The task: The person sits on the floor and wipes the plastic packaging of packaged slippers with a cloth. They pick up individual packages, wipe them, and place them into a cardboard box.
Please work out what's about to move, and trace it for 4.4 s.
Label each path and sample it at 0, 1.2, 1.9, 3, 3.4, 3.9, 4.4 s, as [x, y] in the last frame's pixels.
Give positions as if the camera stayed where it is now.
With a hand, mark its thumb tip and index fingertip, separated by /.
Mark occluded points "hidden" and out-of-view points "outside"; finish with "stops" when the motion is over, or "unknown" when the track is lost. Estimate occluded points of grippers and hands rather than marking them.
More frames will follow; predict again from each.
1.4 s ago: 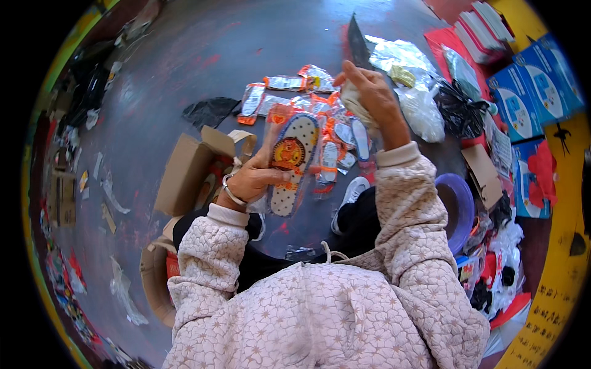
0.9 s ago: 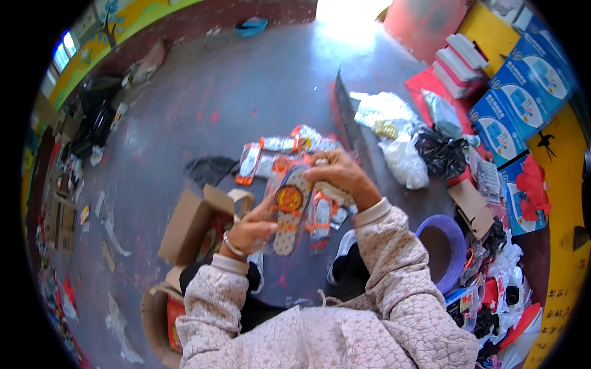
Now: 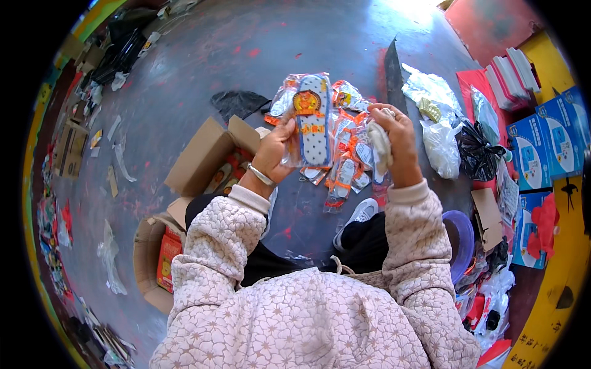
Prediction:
packaged polka-dot insoles with lion logo: [309, 120] [332, 154] [330, 147] [323, 157] [314, 165] [315, 171] [311, 175]
off-white wiping cloth: [379, 146] [380, 139] [374, 147] [366, 156] [358, 158] [371, 131] [367, 132]
left hand: [290, 118]/[303, 106] [322, 177]/[342, 151] [323, 175]/[343, 147] [312, 130]/[319, 129] [304, 126]/[312, 125] [301, 129]/[309, 127] [297, 129]/[305, 127]
right hand: [366, 122]/[362, 111] [376, 108]/[375, 110] [359, 130]/[359, 110] [348, 146]/[345, 132] [340, 126]/[337, 132] [368, 104]/[367, 105] [369, 109]/[373, 103]

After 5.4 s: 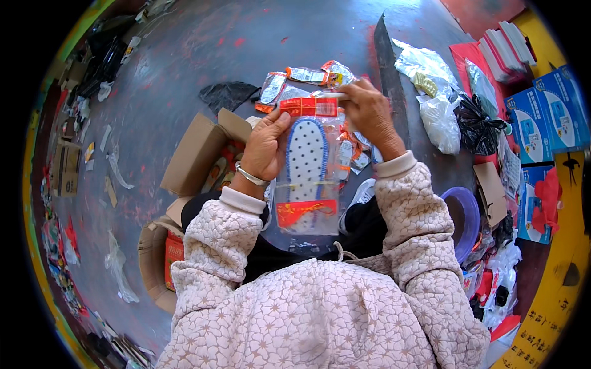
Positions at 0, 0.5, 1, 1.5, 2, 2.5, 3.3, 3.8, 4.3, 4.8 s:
packaged polka-dot insoles with lion logo: [307, 164] [316, 160] [307, 154] [319, 149] [317, 166] [308, 140] [316, 134] [324, 159] [319, 162] [315, 155]
off-white wiping cloth: [340, 98] [320, 105] [336, 138] [347, 144] [305, 123] [359, 110] [299, 125] [336, 105] [317, 107] [332, 116]
left hand: [289, 113]/[299, 108] [285, 109]/[297, 107] [282, 111]/[292, 106] [314, 144]/[314, 112] [316, 153]/[321, 124] [302, 140]/[296, 99] [300, 117]/[315, 112] [328, 153]/[326, 117] [323, 153]/[322, 115] [316, 144]/[311, 107]
right hand: [343, 99]/[339, 88] [330, 108]/[334, 99] [325, 108]/[316, 116] [328, 106]/[323, 116] [316, 116]/[323, 109] [365, 84]/[350, 93] [303, 130]/[310, 123] [343, 106]/[352, 106] [339, 106]/[338, 100] [332, 110]/[329, 104]

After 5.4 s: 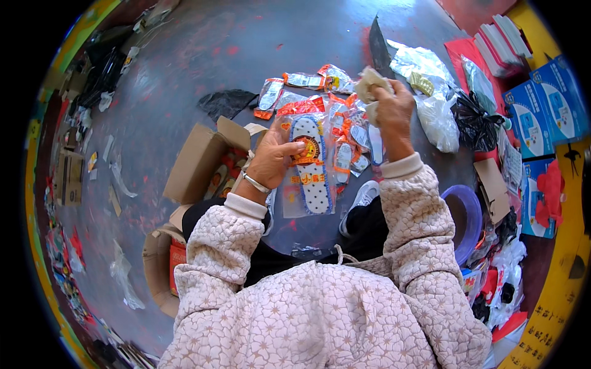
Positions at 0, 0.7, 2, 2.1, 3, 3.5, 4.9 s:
packaged polka-dot insoles with lion logo: [308, 158] [303, 146] [305, 137] [295, 119] [307, 127] [275, 110] [317, 114]
off-white wiping cloth: [372, 90] [347, 104] [304, 114] [293, 131] [364, 86] [292, 153] [388, 88]
left hand: [306, 143]/[301, 114] [295, 130]/[287, 105] [302, 155]/[307, 123] [293, 150]/[296, 117] [286, 126]/[304, 118] [250, 109]/[277, 102] [300, 131]/[302, 115]
right hand: [373, 86]/[377, 81] [345, 103]/[339, 99] [315, 121]/[303, 113] [311, 134]/[295, 131] [376, 85]/[371, 71] [310, 159]/[302, 153] [384, 80]/[383, 76]

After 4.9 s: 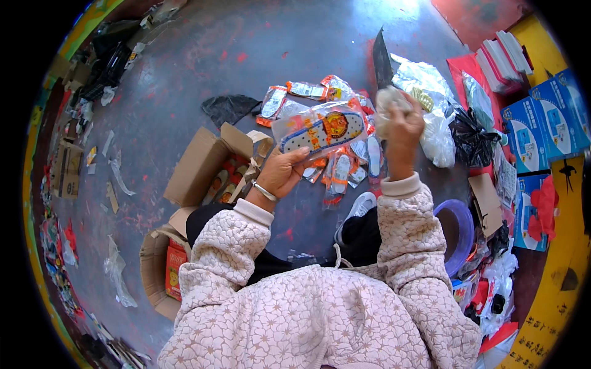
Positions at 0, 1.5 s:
left hand: [305, 145]/[307, 130] [263, 127]/[306, 120]
right hand: [387, 100]/[387, 96] [369, 112]/[368, 114]

